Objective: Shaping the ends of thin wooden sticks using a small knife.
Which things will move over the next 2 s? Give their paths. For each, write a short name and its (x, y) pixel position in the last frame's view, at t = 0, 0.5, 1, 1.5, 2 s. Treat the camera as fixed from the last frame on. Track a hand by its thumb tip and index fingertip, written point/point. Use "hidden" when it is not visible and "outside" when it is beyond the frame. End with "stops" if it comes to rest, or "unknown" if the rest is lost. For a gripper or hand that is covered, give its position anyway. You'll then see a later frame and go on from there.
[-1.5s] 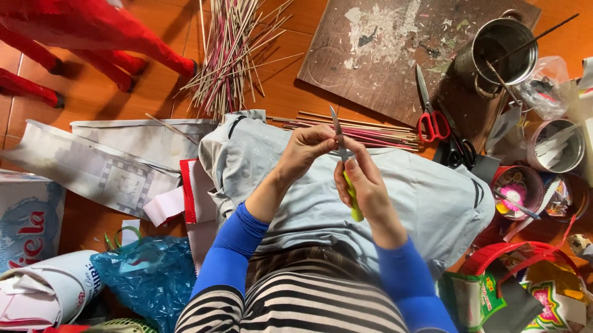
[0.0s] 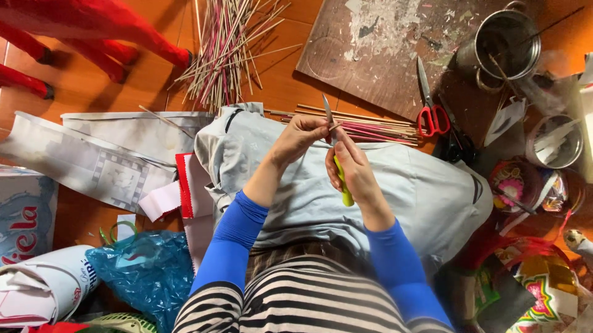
small knife with yellow-green handle: (337, 153) (331, 147) (329, 148) (329, 147) (317, 158)
thin wooden stick: (329, 129) (329, 123) (331, 126) (342, 116) (316, 106)
left hand: (326, 127)/(335, 125) (324, 127)/(329, 130) (321, 127)/(329, 129) (318, 118)/(326, 113) (314, 123)/(315, 114)
right hand: (338, 141)/(329, 121) (333, 138)/(326, 118) (327, 139)/(321, 121) (328, 135)/(322, 120) (317, 139)/(309, 130)

